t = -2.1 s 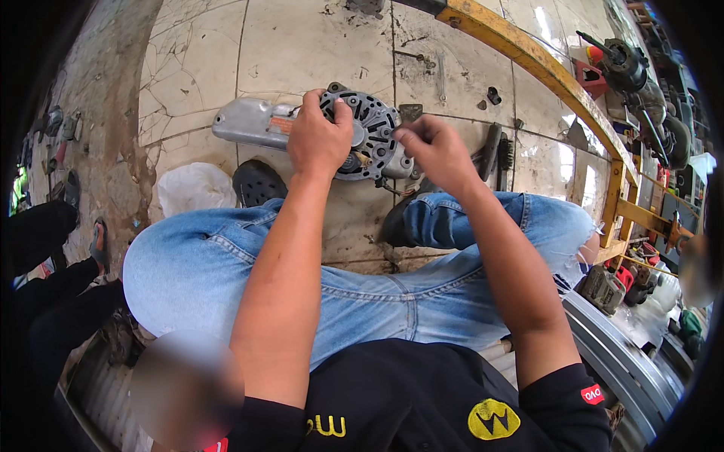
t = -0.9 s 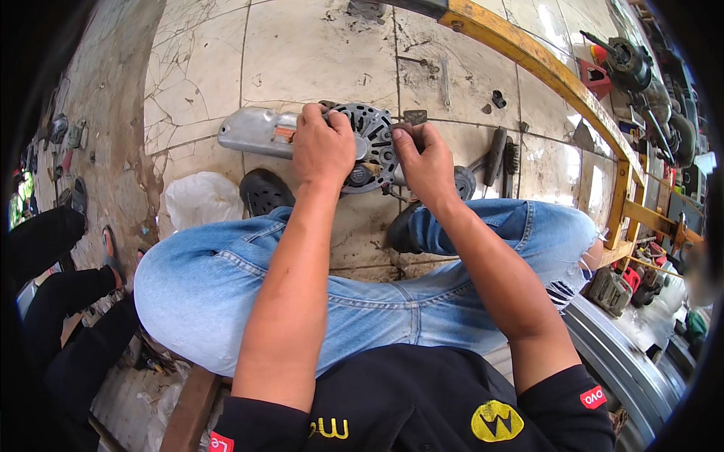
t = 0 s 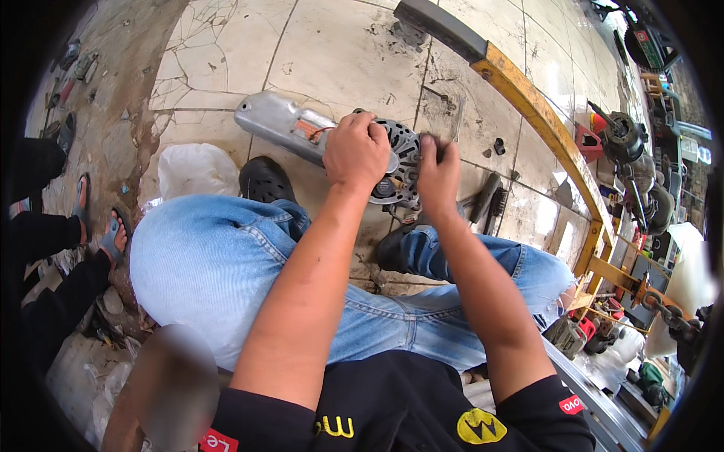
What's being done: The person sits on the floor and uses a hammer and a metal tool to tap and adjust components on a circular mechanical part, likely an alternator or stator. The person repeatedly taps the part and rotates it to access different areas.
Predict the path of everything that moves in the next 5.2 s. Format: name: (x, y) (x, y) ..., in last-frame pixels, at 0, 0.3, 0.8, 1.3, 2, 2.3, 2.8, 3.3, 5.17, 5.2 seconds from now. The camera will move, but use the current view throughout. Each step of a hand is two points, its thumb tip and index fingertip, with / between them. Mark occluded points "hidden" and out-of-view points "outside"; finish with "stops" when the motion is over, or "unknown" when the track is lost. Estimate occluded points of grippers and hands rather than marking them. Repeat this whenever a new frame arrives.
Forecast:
round slotted metal alternator: (391, 163) (394, 162) (398, 161) (393, 158) (385, 157) (390, 156) (389, 157) (381, 159) (377, 163) (375, 164)
folded brown sandpaper: (431, 141) (435, 162) (448, 125) (431, 138) (425, 147) (429, 148) (430, 149) (428, 148) (443, 125) (443, 129)
right hand: (425, 140)/(425, 148) (425, 154)/(428, 160) (441, 123)/(442, 131) (422, 140)/(427, 142) (416, 145)/(423, 149) (421, 144)/(428, 150) (419, 144)/(423, 149) (417, 147)/(421, 152) (436, 119)/(437, 126) (431, 129)/(432, 136)

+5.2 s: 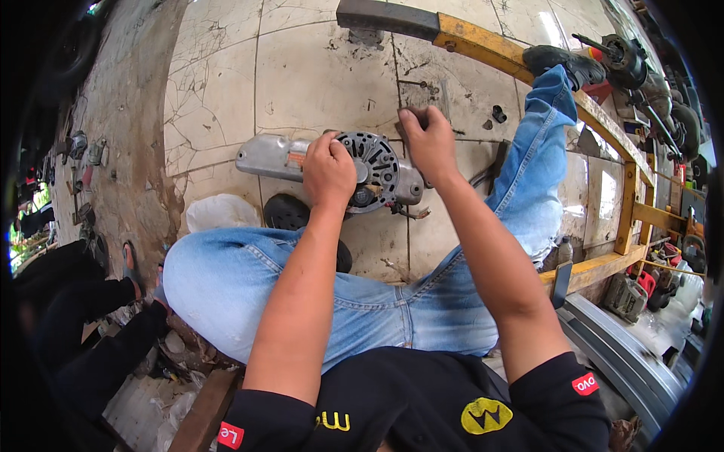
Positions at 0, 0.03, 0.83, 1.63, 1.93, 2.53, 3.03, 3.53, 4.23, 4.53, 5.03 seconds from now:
folded brown sandpaper: (415, 115) (417, 119) (401, 155) (399, 149) (401, 154) (405, 156) (401, 143) (417, 132) (429, 163) (403, 146) (413, 144)
left hand: (332, 139)/(334, 133) (332, 140)/(334, 134) (333, 140)/(336, 133) (327, 142)/(328, 135) (328, 141)/(328, 134) (330, 139)/(330, 132) (328, 140)/(327, 134) (328, 141)/(328, 134) (320, 142)/(319, 137) (324, 142)/(323, 137) (326, 142)/(327, 136)
right hand: (404, 112)/(411, 118) (402, 124)/(409, 129) (387, 150)/(399, 153) (392, 156)/(397, 159) (393, 159)/(402, 164) (396, 155)/(404, 160) (395, 143)/(400, 145) (401, 130)/(402, 135) (413, 154)/(410, 162) (392, 147)/(395, 156) (396, 146)/(405, 149)

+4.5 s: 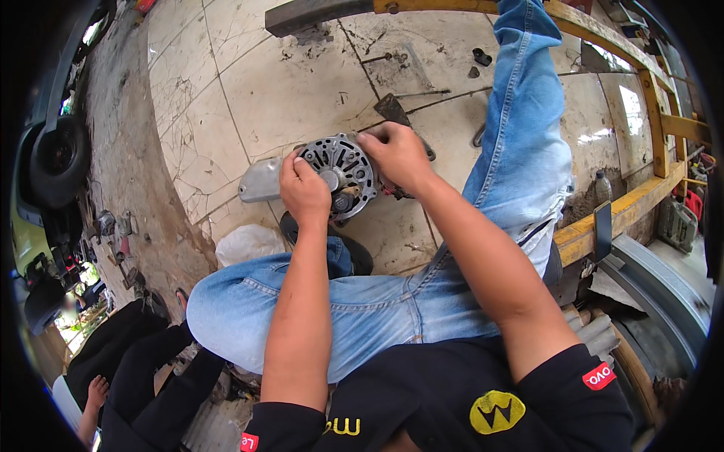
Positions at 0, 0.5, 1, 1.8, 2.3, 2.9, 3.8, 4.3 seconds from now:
folded brown sandpaper: (376, 133) (381, 129) (364, 113) (359, 99) (369, 117) (359, 109) (358, 97) (370, 122)
left hand: (295, 160)/(298, 153) (298, 159)/(301, 151) (301, 157)/(305, 148) (305, 155)/(309, 146) stops
right hand: (362, 140)/(373, 145) (363, 138)/(378, 136) (353, 122)/(369, 120) (345, 106)/(365, 110) (350, 123)/(369, 123) (347, 118)/(367, 117) (345, 109)/(368, 112) (353, 126)/(376, 129)

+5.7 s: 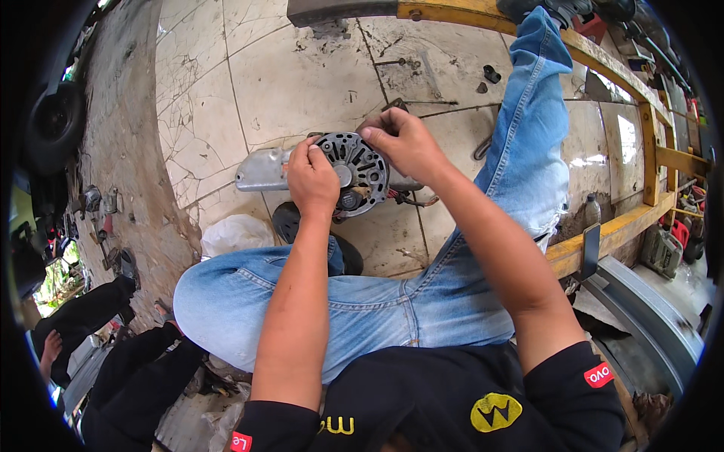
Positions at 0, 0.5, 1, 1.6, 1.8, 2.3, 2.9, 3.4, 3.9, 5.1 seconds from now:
folded brown sandpaper: (374, 123) (386, 139) (392, 165) (381, 168) (375, 171) (369, 177) (367, 178) (400, 164) (390, 174) (386, 154)
right hand: (368, 133)/(374, 133) (372, 148)/(385, 148) (383, 162)/(398, 163) (391, 163)/(403, 161) (390, 165)/(403, 163) (390, 169)/(402, 168) (389, 167)/(401, 165) (407, 161)/(418, 162) (389, 171)/(402, 174) (401, 146)/(407, 147)

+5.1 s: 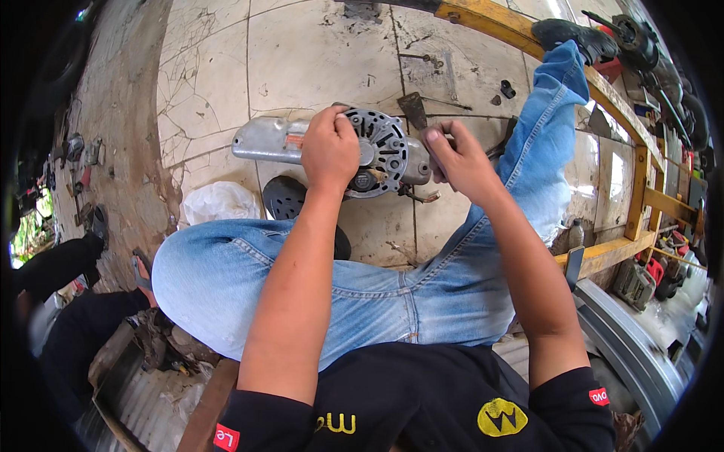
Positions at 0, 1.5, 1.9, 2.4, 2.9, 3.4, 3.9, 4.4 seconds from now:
folded brown sandpaper: (434, 138) (380, 159) (387, 157) (448, 130) (447, 144) (446, 160) stops
metal scraper with dark handle: (417, 118) (417, 118) (417, 118) (417, 118) (421, 117) (433, 95) (429, 170) (410, 161)
right hand: (426, 137)/(428, 139) (407, 164)/(406, 157) (406, 165)/(405, 158) (450, 138)/(453, 133) (422, 144)/(429, 127) (441, 112)/(447, 99) (451, 178)/(447, 145) (421, 164)/(432, 155)

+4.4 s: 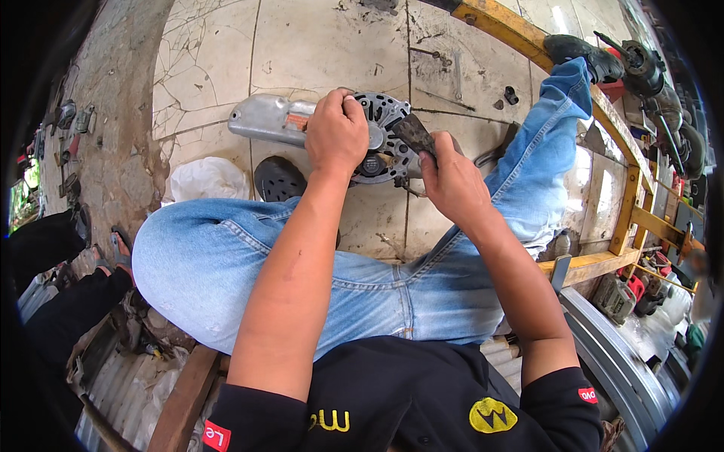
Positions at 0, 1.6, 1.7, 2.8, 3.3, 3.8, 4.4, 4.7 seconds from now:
metal scraper with dark handle: (427, 147) (422, 106) (421, 107) (431, 107) (431, 104) (432, 110) (430, 105) (430, 101)
left hand: (348, 98)/(346, 95) (361, 94)/(360, 94) stops
right hand: (424, 156)/(436, 148) (410, 130)/(413, 106) (410, 131)/(412, 107) (406, 135)/(406, 113) (411, 134)/(411, 111) stops

